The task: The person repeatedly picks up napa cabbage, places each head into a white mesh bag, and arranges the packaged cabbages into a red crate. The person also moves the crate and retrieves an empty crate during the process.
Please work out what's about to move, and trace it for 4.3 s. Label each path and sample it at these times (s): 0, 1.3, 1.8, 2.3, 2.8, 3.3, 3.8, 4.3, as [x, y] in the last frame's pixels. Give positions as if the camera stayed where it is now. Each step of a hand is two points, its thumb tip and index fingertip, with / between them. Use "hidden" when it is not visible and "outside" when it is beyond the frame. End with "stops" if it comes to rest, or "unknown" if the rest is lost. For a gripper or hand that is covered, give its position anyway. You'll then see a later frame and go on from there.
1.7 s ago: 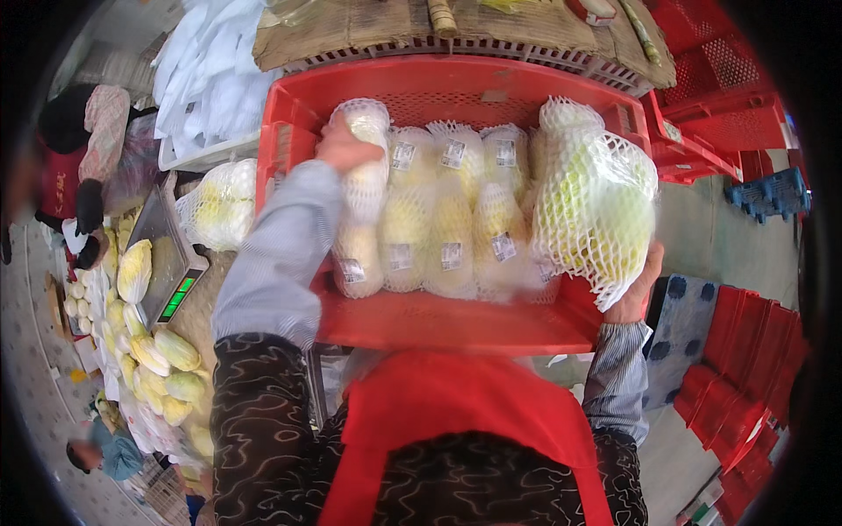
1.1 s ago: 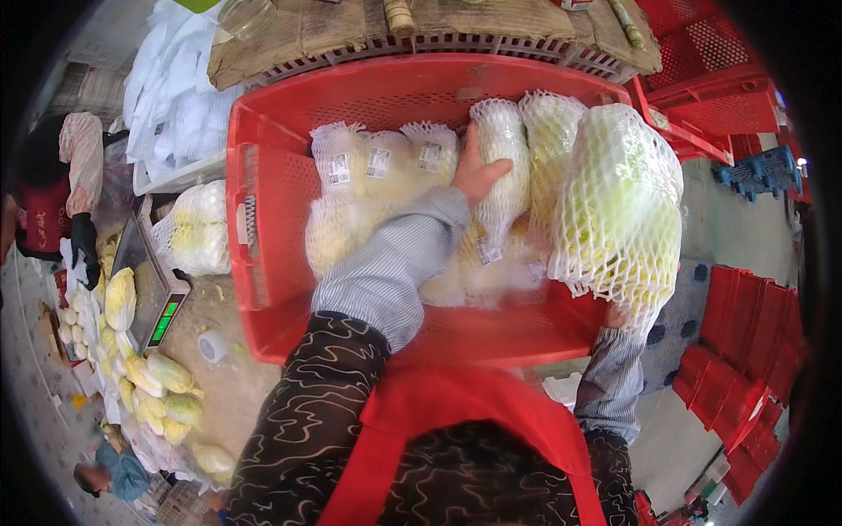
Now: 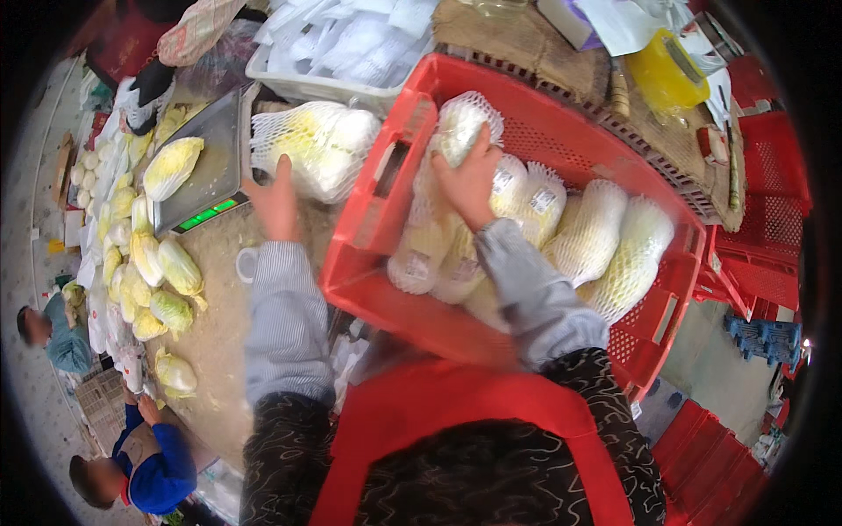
cabbage pack in white foam net: [458, 147] [461, 166] stops
cabbage pack in white foam net: [316, 149] [536, 183] [513, 190] [464, 221] stops
pale yellow napa cabbage: [175, 373] [175, 373] [175, 373] [175, 373] [171, 372] [198, 368] [225, 354] [214, 354]
left hand: [280, 154]/[255, 159] [442, 221]/[448, 186] [422, 294]/[414, 264] [199, 347]/[181, 362] [176, 369]/[172, 384] [161, 370]/[178, 346] [189, 360]/[200, 332] [184, 362]/[197, 333]
right hand: [433, 154]/[491, 127] [539, 163]/[591, 154] [522, 149]/[561, 129] [519, 142]/[539, 114] [314, 202]/[307, 167] [195, 364]/[159, 323] [194, 355]/[177, 323] [199, 346]/[193, 327]

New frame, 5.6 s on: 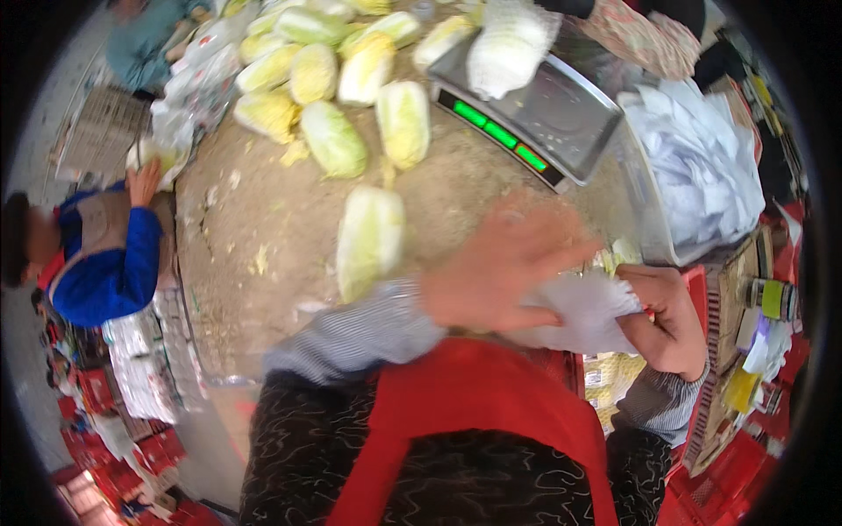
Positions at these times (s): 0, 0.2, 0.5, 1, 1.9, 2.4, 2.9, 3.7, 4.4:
pale yellow napa cabbage: [370, 243] [370, 243] [370, 243] [364, 252] [332, 255] [332, 255] [332, 255] [326, 236] [460, 211]
white foam net sleeve: [579, 310] [566, 258] [553, 310] [501, 312] [453, 278] [453, 233] [427, 248] [384, 239] [477, 210]
left hand: [538, 305]/[561, 243] [564, 295]/[568, 251] [513, 261]/[505, 218] [367, 226]/[353, 202] [406, 215]/[404, 194] [415, 258]/[431, 243] [362, 263]/[360, 257] [335, 223]/[358, 207] [415, 279]/[430, 257]
right hand: [638, 323]/[608, 305] [585, 256]/[606, 196] [543, 231]/[534, 214] [455, 252]/[444, 233] [406, 175]/[407, 167] [500, 202]/[474, 194] [496, 205]/[469, 197] [452, 229]/[411, 229] [510, 239]/[469, 208]

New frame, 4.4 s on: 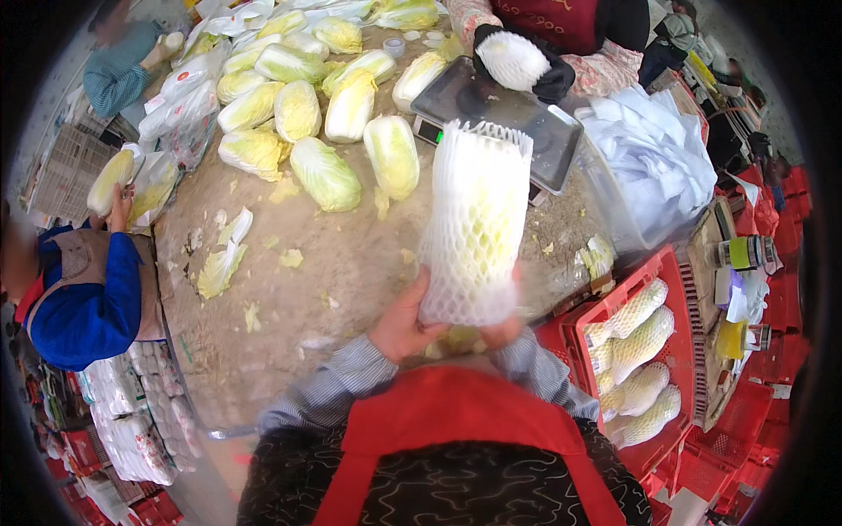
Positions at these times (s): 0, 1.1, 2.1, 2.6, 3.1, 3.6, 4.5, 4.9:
pale yellow napa cabbage: [476, 224] [543, 140] [531, 138] [367, 281] [361, 280] [365, 294] [338, 322] [375, 328]
white foam net sleeve: [476, 226] [542, 144] [531, 143] [367, 283] [362, 286] [364, 300] [336, 327] [381, 331]
pale yellow napa cabbage: hidden hidden hidden hidden [99, 188] [99, 188] [268, 208] [313, 181]
left hand: [438, 292]/[443, 272] [403, 290]/[405, 297] [413, 290]/[417, 293] [361, 261]/[364, 252] [397, 347]/[368, 307] [360, 347]/[360, 335] [297, 199]/[251, 204] [310, 183]/[321, 169]
right hand: [513, 246]/[475, 223] [503, 263]/[520, 228] [536, 126]/[535, 125] [402, 323]/[397, 250] [415, 317]/[399, 298] [435, 296]/[418, 281] [378, 345]/[370, 290] [426, 316]/[426, 289]

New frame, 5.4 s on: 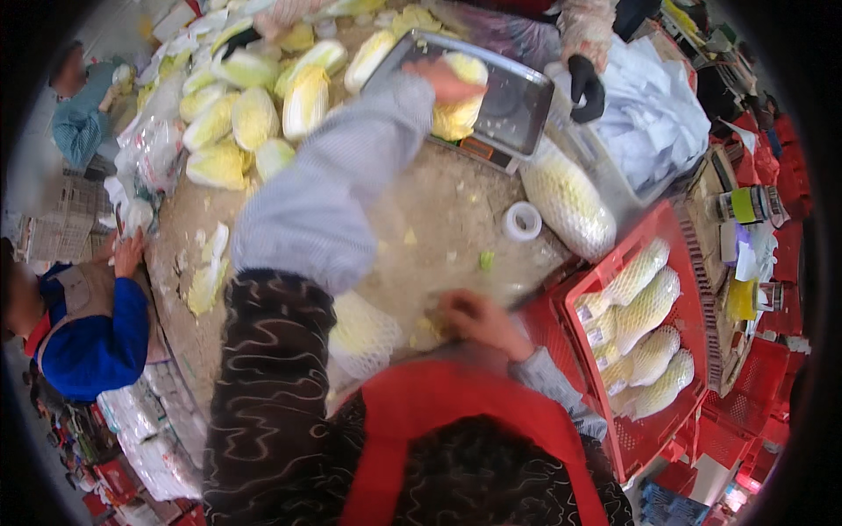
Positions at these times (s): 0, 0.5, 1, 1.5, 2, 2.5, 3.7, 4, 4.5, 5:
pale yellow napa cabbage: [457, 96] [456, 99] [470, 100] [444, 252] [360, 167] [388, 227] [423, 238] [439, 231] [387, 202] [328, 223]
broad cabbage leaf: hidden hidden hidden hidden [456, 282] [446, 318] stops
long cabbage leaf: hidden hidden hidden hidden hidden hidden hidden hidden [531, 305] [509, 255]
left hand: [482, 96]/[437, 57] [488, 72]/[464, 62] [472, 74]/[475, 83] [433, 216]/[434, 185] [389, 173]/[348, 137] [340, 192]/[376, 172] [422, 255]/[417, 183] [435, 249]/[437, 178] [390, 226]/[380, 176] [448, 250]/[426, 222]
right hand: [446, 318]/[439, 306] [462, 331]/[458, 314] [489, 294]/[482, 277] [447, 269]/[459, 224] [471, 295]/[459, 264] [446, 262]/[407, 229] [456, 249]/[447, 228] [474, 256]/[451, 237] [535, 296]/[502, 273] [521, 247]/[508, 233]

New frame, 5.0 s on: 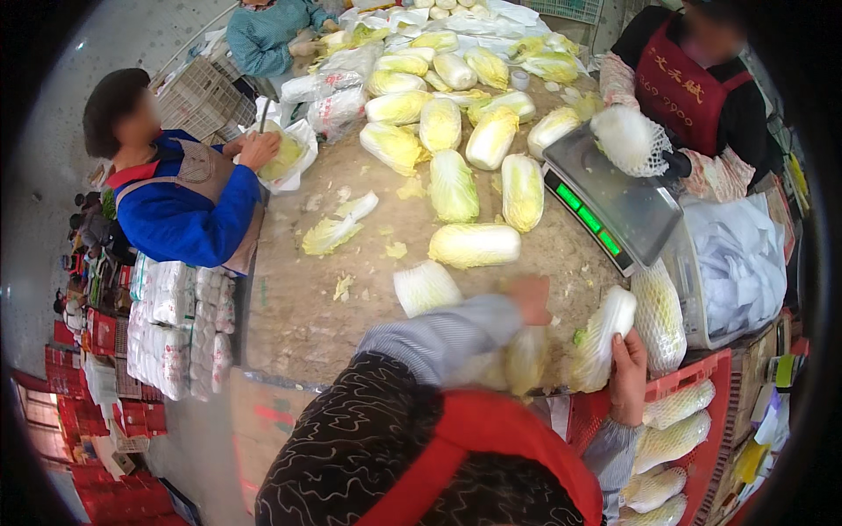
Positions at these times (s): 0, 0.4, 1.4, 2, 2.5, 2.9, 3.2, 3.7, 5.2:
pale yellow napa cabbage: [437, 300] [437, 300] [435, 303] [440, 293] [433, 294] [444, 285] [433, 289] [432, 291] [455, 287]
white foam net sleeve: [437, 300] [437, 300] [435, 303] [440, 293] [432, 299] [444, 285] [433, 289] [436, 289] [459, 292]
broad cabbage leaf: [526, 352] [543, 351] [522, 357] [489, 352] [485, 354] [472, 347] [474, 346] hidden hidden
long cabbage leaf: [603, 338] [550, 359] [523, 365] [486, 359] [486, 362] [472, 356] [472, 353] hidden hidden
left hand: [552, 315]/[543, 284] [565, 312]/[560, 287] [420, 331]/[420, 312] [412, 321]/[409, 306] [391, 305]/[388, 295] [418, 282]/[418, 266] [451, 309]/[447, 293] [455, 320]/[442, 294] [420, 246]/[416, 254]
right hand: [615, 335]/[609, 320] [553, 341]/[541, 328] [530, 364]/[500, 329] [480, 349]/[457, 327] [478, 347]/[460, 325] [461, 329]/[445, 311] [446, 300]/[441, 284] [451, 270]/[440, 268] [469, 355]/[473, 341]

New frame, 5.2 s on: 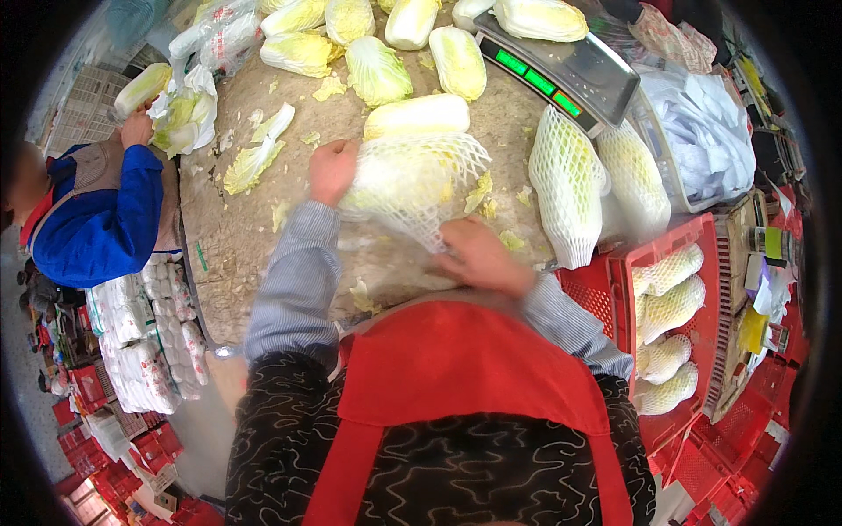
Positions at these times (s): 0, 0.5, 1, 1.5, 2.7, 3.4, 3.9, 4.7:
pale yellow napa cabbage: [405, 178] [403, 206] [355, 233] [347, 238] [555, 110] hidden hidden [444, 202]
white foam net sleeve: [410, 181] [408, 208] [353, 236] [345, 242] [554, 113] hidden hidden [443, 205]
roll of clear tape: hidden hidden hidden hidden [655, 199] [659, 231] [654, 242] [600, 222]
left hand: [353, 143]/[351, 155] [343, 189]/[323, 180] [348, 230]/[336, 191] [342, 239]/[337, 205] [558, 93]/[548, 79] [630, 58]/[603, 51] [636, 46]/[611, 36] [430, 201]/[425, 152]
right hand: [443, 246]/[444, 229] [432, 192]/[434, 159] [395, 260]/[397, 213] [467, 164]/[469, 143] [667, 208]/[657, 209] [670, 241]/[664, 235] [670, 252]/[663, 241] [606, 246]/[602, 228]

